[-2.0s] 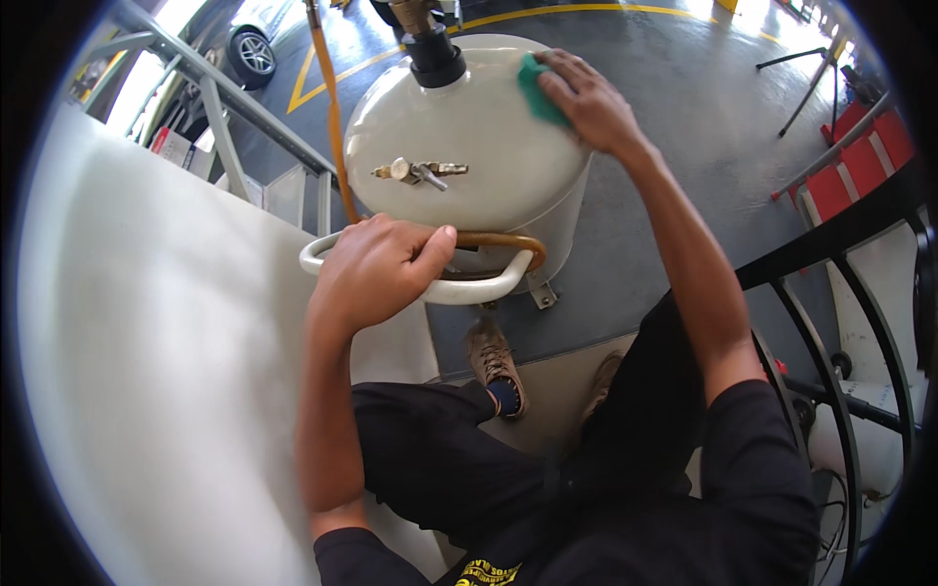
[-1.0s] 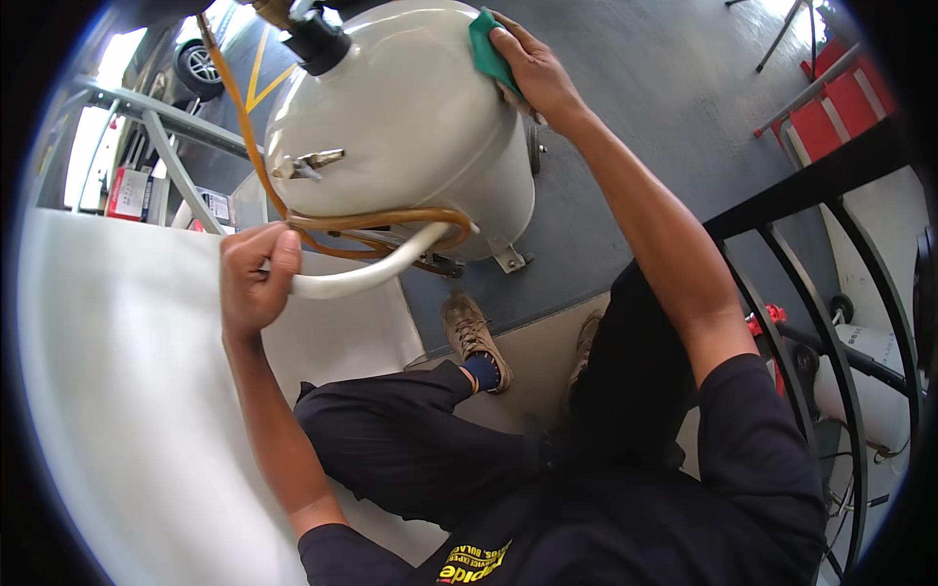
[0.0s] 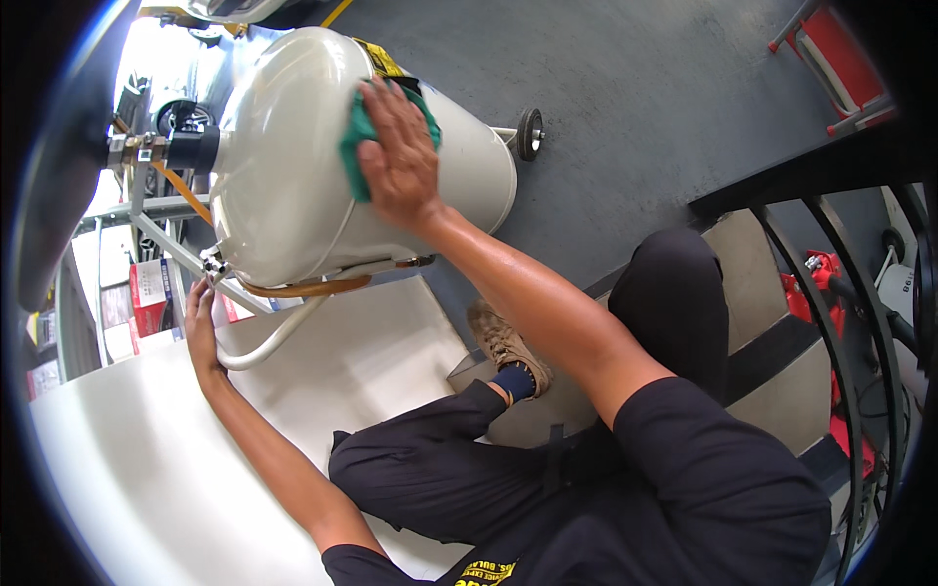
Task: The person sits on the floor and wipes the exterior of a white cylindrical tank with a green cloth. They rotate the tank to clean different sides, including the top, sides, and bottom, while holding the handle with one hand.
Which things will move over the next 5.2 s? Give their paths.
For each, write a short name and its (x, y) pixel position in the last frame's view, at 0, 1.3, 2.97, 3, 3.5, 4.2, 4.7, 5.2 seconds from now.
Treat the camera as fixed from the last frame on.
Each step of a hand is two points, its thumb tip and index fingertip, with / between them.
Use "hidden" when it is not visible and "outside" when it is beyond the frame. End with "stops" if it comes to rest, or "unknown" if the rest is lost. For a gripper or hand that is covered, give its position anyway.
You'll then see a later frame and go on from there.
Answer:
white wheeled cylindrical tank: (352, 164) (344, 156) (354, 188) (354, 191) (355, 177) (354, 184) stops
green cloth: (381, 135) (379, 112) (508, 207) (506, 211) (490, 245) (487, 254) stops
left hand: (206, 289)/(209, 276) (204, 288)/(214, 272) (197, 307)/(204, 288) (196, 311)/(203, 292) (197, 292)/(208, 273) stops
right hand: (372, 136)/(376, 87) (369, 110)/(372, 69) (513, 194)/(512, 198) (509, 201)/(506, 207) (491, 235)/(495, 238) (489, 245)/(492, 249) stops

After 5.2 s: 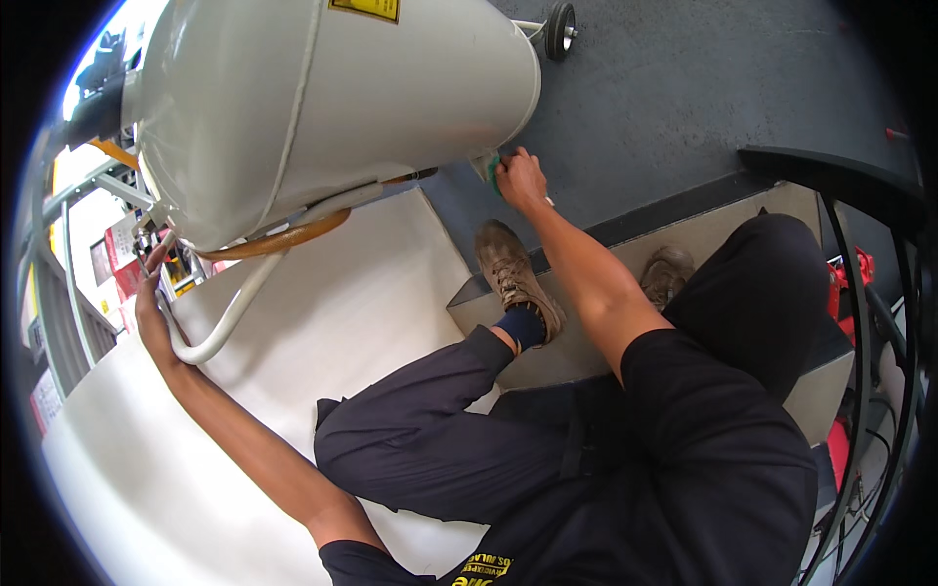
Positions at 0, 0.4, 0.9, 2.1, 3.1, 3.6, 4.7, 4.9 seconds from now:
white wheeled cylindrical tank: (328, 95) (326, 97) (352, 76) (330, 105) (330, 101) (336, 98) (335, 90) (332, 79)
green cloth: (497, 171) (493, 165) (515, 146) (548, 143) (541, 133) (542, 126) (559, 129) (556, 114)
left hand: (153, 274)/(161, 244) (148, 279)/(161, 251) (145, 247)/(174, 221) (139, 249)/(171, 218) (138, 250)/(167, 217) (140, 244)/(171, 213) (132, 249)/(169, 215) (125, 251)/(162, 210)
right hand: (500, 167)/(502, 164) (498, 165)/(503, 156) (512, 144)/(521, 140) (529, 153)/(539, 134) (522, 142)/(534, 123) (535, 143)/(556, 124) (554, 128)/(564, 121) (546, 129)/(556, 113)

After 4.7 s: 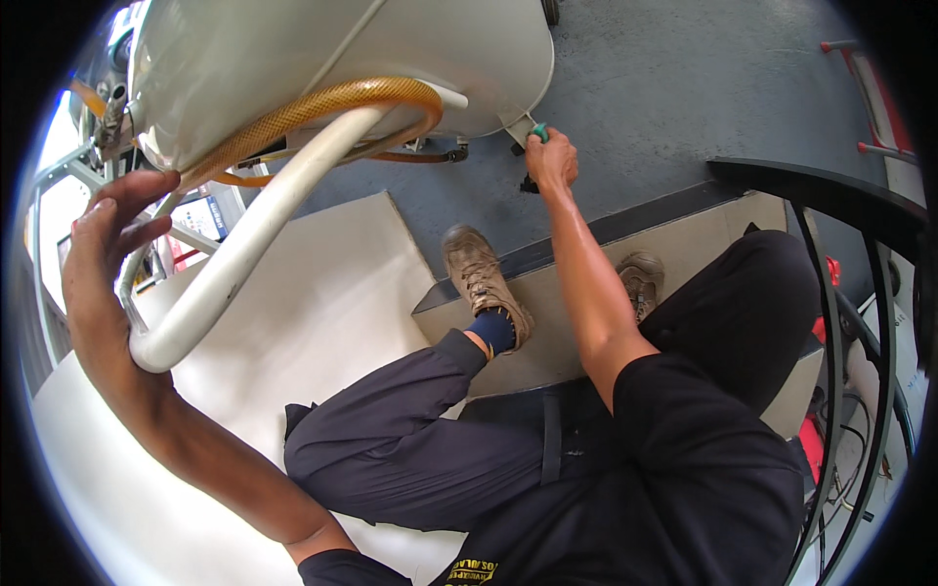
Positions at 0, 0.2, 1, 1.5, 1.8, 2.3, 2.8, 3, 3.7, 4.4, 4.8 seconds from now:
white wheeled cylindrical tank: (352, 59) (354, 45) (333, 61) (325, 61) (340, 47) (328, 42) (318, 49) (323, 51) (313, 79) (343, 19) (359, 17)
green cloth: (538, 136) (536, 122) (554, 143) (520, 139) (540, 141) (575, 159) (560, 157) (547, 135) (553, 137) (775, 44) (572, 109)
left hand: (103, 204)/(147, 174) (96, 204)/(141, 166) (94, 206)/(153, 167) (105, 210)/(158, 178) (100, 214)/(148, 190) (110, 190)/(170, 178) (112, 189)/(174, 169) (112, 198)/(165, 166) unknown
right hand: (534, 135)/(543, 129) (525, 135)/(536, 121) (535, 162)/(540, 140) (525, 140)/(530, 130) (524, 156)/(527, 135) (554, 168)/(549, 156) (535, 166)/(547, 151) (535, 148)/(553, 129) (558, 130)/(565, 134) unknown

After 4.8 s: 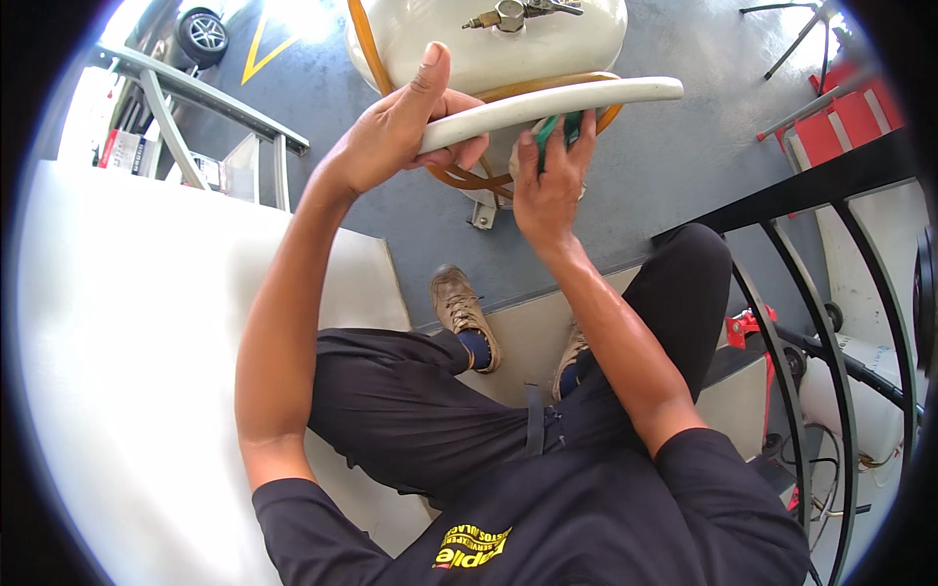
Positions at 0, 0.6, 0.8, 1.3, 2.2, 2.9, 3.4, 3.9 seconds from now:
white wheeled cylindrical tank: (495, 66) (511, 79) (511, 79) (511, 79) (516, 86) (514, 102) (508, 123) (515, 130)
green cloth: (554, 136) (523, 156) (534, 161) (506, 166) (529, 159) (616, 134) (571, 136) (585, 145)
left hand: (446, 44)/(465, 163) outside/(387, 39) (417, 32)/(402, 76) (413, 65)/(392, 114) (474, 161)/(467, 142) (475, 167)/(480, 135) (453, 155)/(465, 124) (491, 128)/(478, 111)
right hand: (526, 137)/(549, 110) (500, 157)/(516, 123) (477, 165)/(505, 126) (462, 163)/(479, 136) (477, 161)/(484, 137) (567, 127)/(580, 107) (564, 113)/(572, 109) (613, 102)/(610, 112)

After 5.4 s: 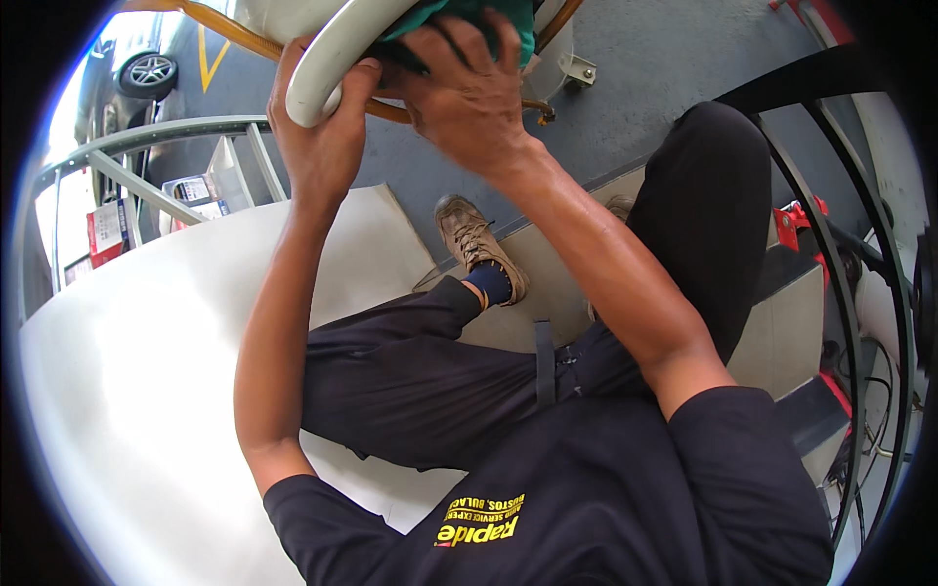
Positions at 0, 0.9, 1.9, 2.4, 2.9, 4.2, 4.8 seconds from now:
white wheeled cylindrical tank: (403, 29) (419, 4) outside outside outside outside outside
green cloth: (469, 26) outside outside outside outside hidden hidden
left hand: (370, 61)/(351, 39) (367, 73)/(357, 45) (369, 66)/(358, 43) (368, 72)/(361, 45) (369, 74)/(360, 43) (543, 298)/(549, 259) (546, 293)/(558, 247)
right hand: (403, 77)/(394, 55) outside outside outside outside unknown

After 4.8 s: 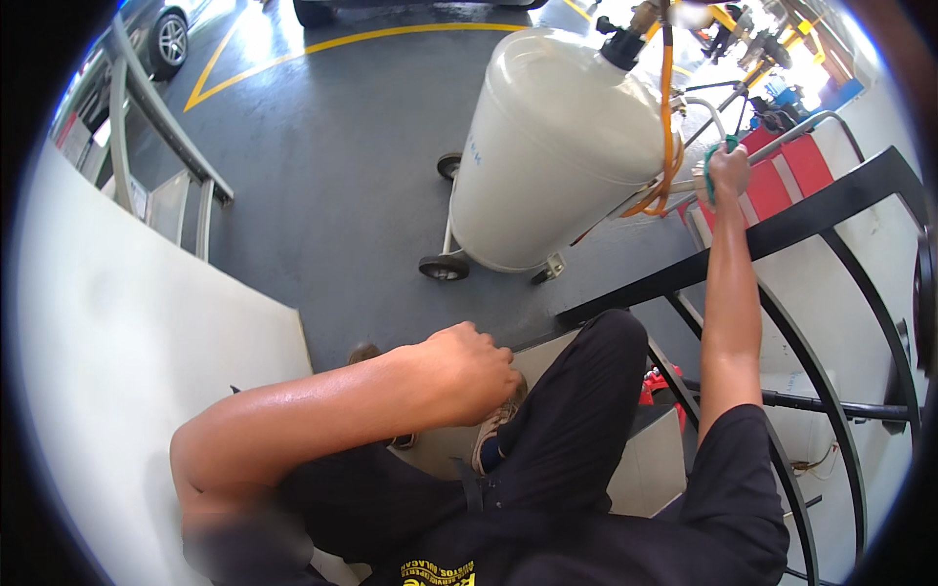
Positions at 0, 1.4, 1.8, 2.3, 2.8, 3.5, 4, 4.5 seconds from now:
white wheeled cylindrical tank: (557, 149) (584, 154) (584, 154) (560, 151) (535, 130) (514, 110) (545, 144) (551, 160)
green cloth: (714, 168) (532, 87) (530, 81) (563, 104) (452, 21) (417, 23) (477, 64) (532, 121)
left hand: (488, 410)/(494, 381) (528, 217)/(525, 193) (567, 106)/(566, 71) (584, 118)/(582, 95) (477, 27)/(470, 23) (419, 20)/(419, 27) (479, 59)/(458, 71) (572, 132)/(551, 97)
right hand: (724, 143)/(735, 151) (511, 72)/(512, 59) (646, 98)/(630, 88) (725, 162)/(722, 174) (681, 184)/(682, 192) (587, 177)/(598, 181) (715, 154)/(710, 154) (735, 164)/(726, 161)

